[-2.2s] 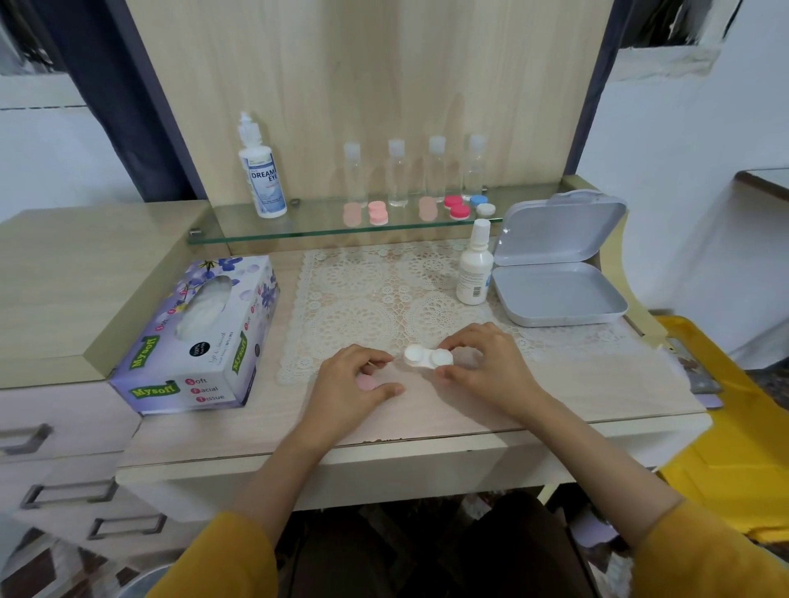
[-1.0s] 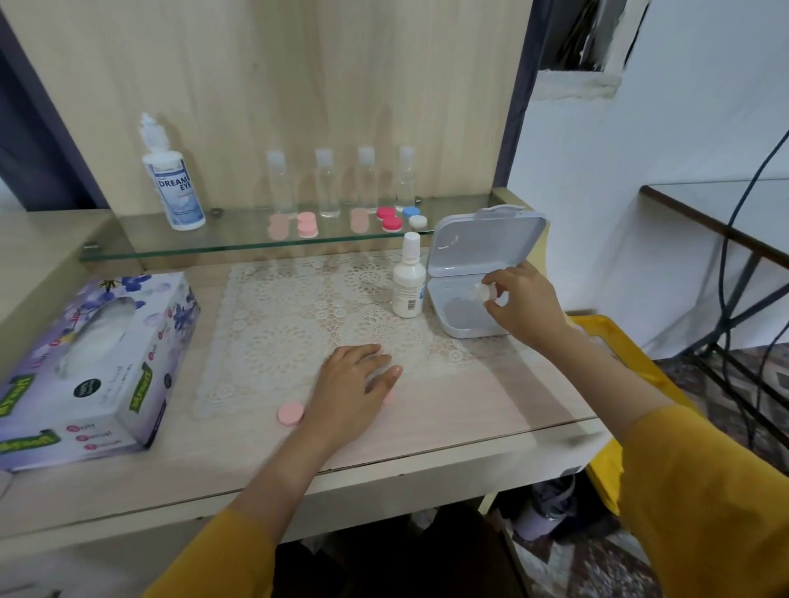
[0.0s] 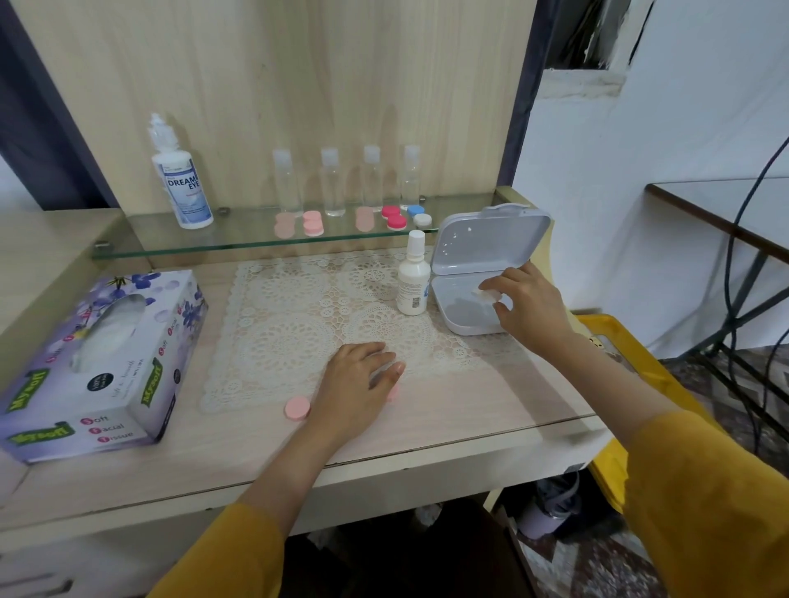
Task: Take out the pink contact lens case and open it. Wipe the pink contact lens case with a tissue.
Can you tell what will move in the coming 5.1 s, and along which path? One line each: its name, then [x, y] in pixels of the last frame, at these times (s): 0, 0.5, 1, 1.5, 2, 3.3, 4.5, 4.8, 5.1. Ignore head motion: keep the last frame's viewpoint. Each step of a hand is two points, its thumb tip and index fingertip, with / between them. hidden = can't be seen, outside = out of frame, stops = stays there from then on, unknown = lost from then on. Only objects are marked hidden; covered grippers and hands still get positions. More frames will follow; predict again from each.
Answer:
white contact lens case base: [489, 296] [484, 293] [377, 360] [346, 388] stops
white tissue: [111, 335] [111, 335] [111, 335] [111, 335] [116, 325] [118, 325] [113, 309] [122, 307] [158, 303]
left hand: [401, 359]/[396, 348] [397, 360]/[394, 348] [297, 358]/[300, 348] [270, 385]/[272, 359] [108, 327]/[117, 318] [81, 312]/[98, 314] [119, 323]/[72, 312] [117, 301]/[102, 302] [141, 279]/[132, 282]
right hand: [501, 308]/[484, 293] [494, 306]/[487, 289] [382, 362]/[385, 346] [346, 398]/[353, 366] stops

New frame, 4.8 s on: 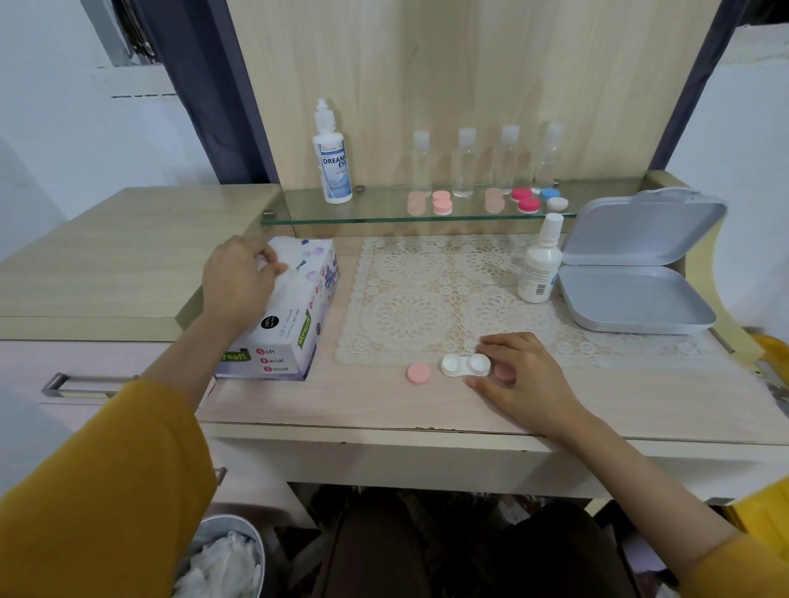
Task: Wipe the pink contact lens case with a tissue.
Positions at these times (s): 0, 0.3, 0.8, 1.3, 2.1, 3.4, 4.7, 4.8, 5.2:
white contact lens case base: [465, 364] [465, 365] [464, 365] [465, 364] [478, 349] [469, 350] [460, 351] stops
white tissue: [284, 265] [313, 263] [341, 272] [320, 296] [377, 325] [389, 347] [433, 344] [433, 345] [434, 357]
left hand: [282, 259]/[272, 259] [306, 241]/[299, 243] [335, 242]/[334, 230] [330, 306]/[315, 287] [354, 283]/[384, 283] [404, 353]/[398, 348] [430, 351]/[444, 336] [430, 350]/[445, 337] [444, 364]/[443, 340]
right hand: [466, 378]/[474, 350] [465, 377]/[472, 348] [465, 377]/[470, 346] [465, 377]/[470, 347] [482, 358]/[483, 341] [470, 358]/[473, 341] [465, 357]/[465, 341] stops

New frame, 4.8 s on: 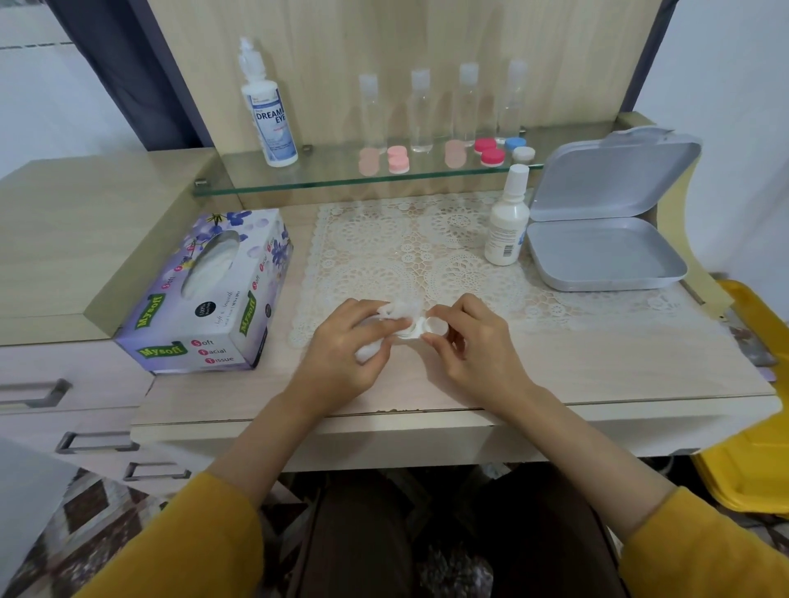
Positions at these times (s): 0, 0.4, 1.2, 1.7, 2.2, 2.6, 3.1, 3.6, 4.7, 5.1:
white contact lens case base: [423, 325] [423, 328] [419, 332] [420, 331] [421, 331] [420, 331] [416, 334] [415, 334] [405, 343] [413, 343]
white tissue: [392, 321] [393, 334] [392, 334] [392, 333] [392, 332] [392, 331] [393, 341] [386, 320] [460, 302] [468, 298]
left hand: [389, 327]/[404, 311] [405, 340]/[402, 314] [391, 332]/[396, 322] [384, 331]/[397, 317] [382, 331]/[400, 316] [384, 332]/[399, 316] [391, 330]/[390, 328] [382, 321]/[390, 299] [445, 340]/[420, 320] [414, 351]/[405, 310]
right hand: [428, 332]/[428, 315] [425, 332]/[425, 316] [421, 331]/[421, 318] [420, 330]/[420, 317] [422, 333]/[421, 318] [421, 335]/[421, 317] [416, 341]/[417, 323] [413, 345]/[421, 324] [462, 298]/[465, 327] [496, 306]/[474, 279]

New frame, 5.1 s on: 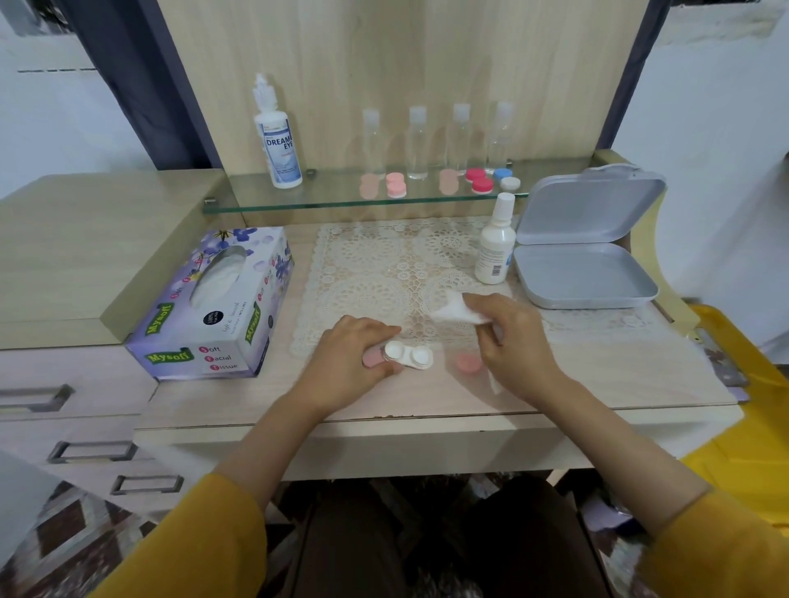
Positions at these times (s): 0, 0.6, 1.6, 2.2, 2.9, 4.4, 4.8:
white contact lens case base: [408, 354] [406, 354] [401, 354] [401, 353] [403, 354] [404, 309] [412, 300]
white tissue: [460, 312] [431, 346] [415, 351] [414, 350] [415, 350] [432, 337] [424, 329]
left hand: [409, 361]/[401, 324] [405, 359]/[405, 339] [407, 358]/[397, 344] [407, 357]/[398, 343] [407, 359]/[398, 346] [418, 340]/[422, 330] [431, 328]/[434, 338]
right hand: [486, 320]/[465, 295] [437, 343]/[427, 335] [426, 356]/[419, 352] [425, 356]/[417, 349] [428, 352]/[419, 351] [416, 324]/[417, 310] [429, 316]/[424, 314]

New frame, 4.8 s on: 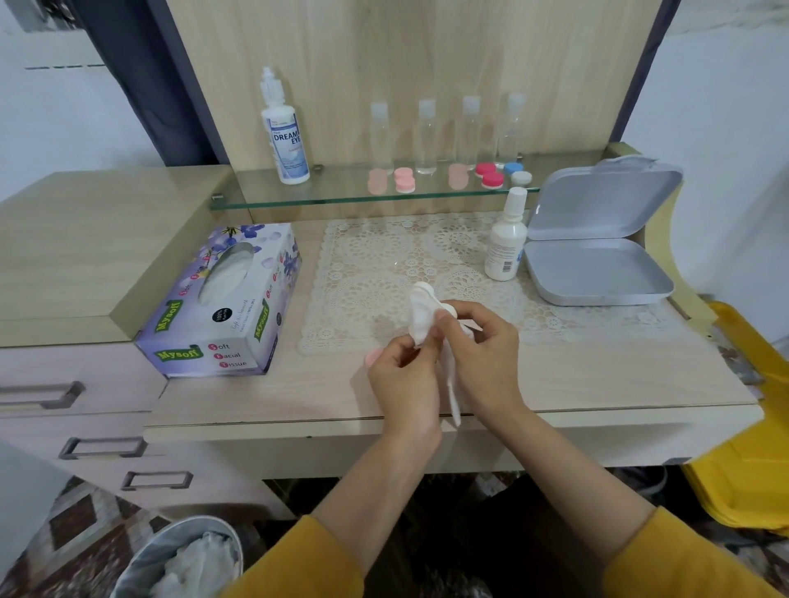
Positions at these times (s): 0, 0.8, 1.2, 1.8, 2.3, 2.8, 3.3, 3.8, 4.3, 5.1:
white contact lens case base: [423, 297] [446, 310] [447, 318] [436, 324] [435, 323] [436, 323] [429, 304] [436, 297] [435, 306] [427, 324]
white tissue: [435, 327] [396, 326] [401, 330] [392, 350] [391, 351] [394, 352] [398, 347] [426, 360] [459, 342] [468, 338]
left hand: [442, 325]/[445, 335] [407, 304]/[392, 329] [420, 316]/[417, 298] [416, 324]/[417, 314] [419, 329]/[418, 313] [424, 323]/[415, 323] [416, 313]/[413, 292] [424, 317]/[413, 301] [427, 320]/[418, 303] [416, 322]/[423, 310]
right hand: [439, 313]/[435, 311] [457, 310]/[459, 295] [453, 317]/[450, 306] [445, 325]/[442, 315] [443, 323]/[439, 314] [442, 326]/[439, 315] [424, 322]/[434, 308] [433, 352]/[441, 339] [428, 322]/[456, 323] [444, 319]/[449, 323]

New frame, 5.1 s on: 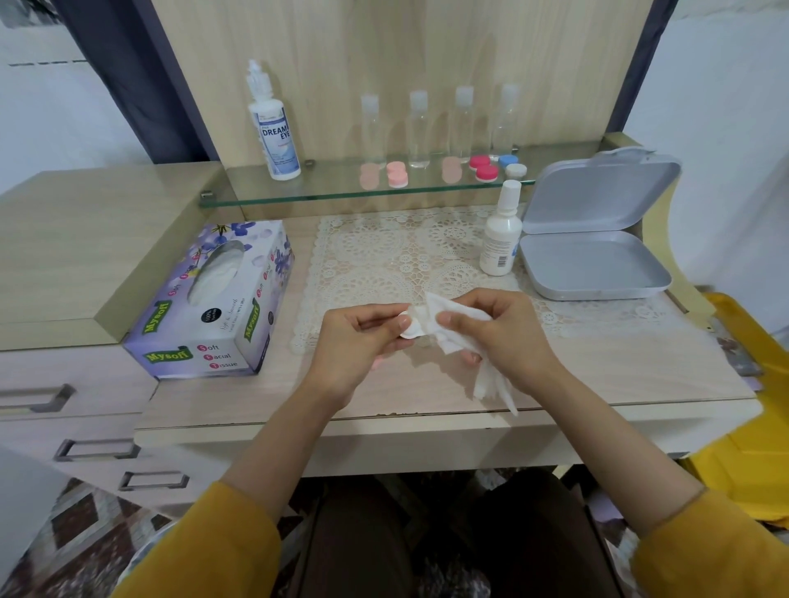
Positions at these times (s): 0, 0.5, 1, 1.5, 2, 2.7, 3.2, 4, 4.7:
white contact lens case base: [417, 323] [415, 328] [413, 329] [420, 331] [418, 326] [403, 318] [381, 341] stops
white tissue: [461, 335] [461, 337] [456, 338] [461, 328] [461, 327] [452, 314] [294, 397] [161, 574] outside
left hand: [409, 320]/[415, 308] [408, 323]/[414, 312] [409, 325]/[416, 314] [416, 329]/[421, 313] [414, 325]/[424, 318] [400, 323]/[399, 296] [226, 417]/[231, 395] outside outside
right hand: [437, 317]/[442, 320] [439, 325]/[437, 318] [435, 334]/[436, 318] [445, 311]/[462, 328] [442, 311]/[434, 303] [463, 310]/[451, 304] [287, 401]/[275, 410] [141, 557]/[150, 563] [109, 593]/[128, 553]

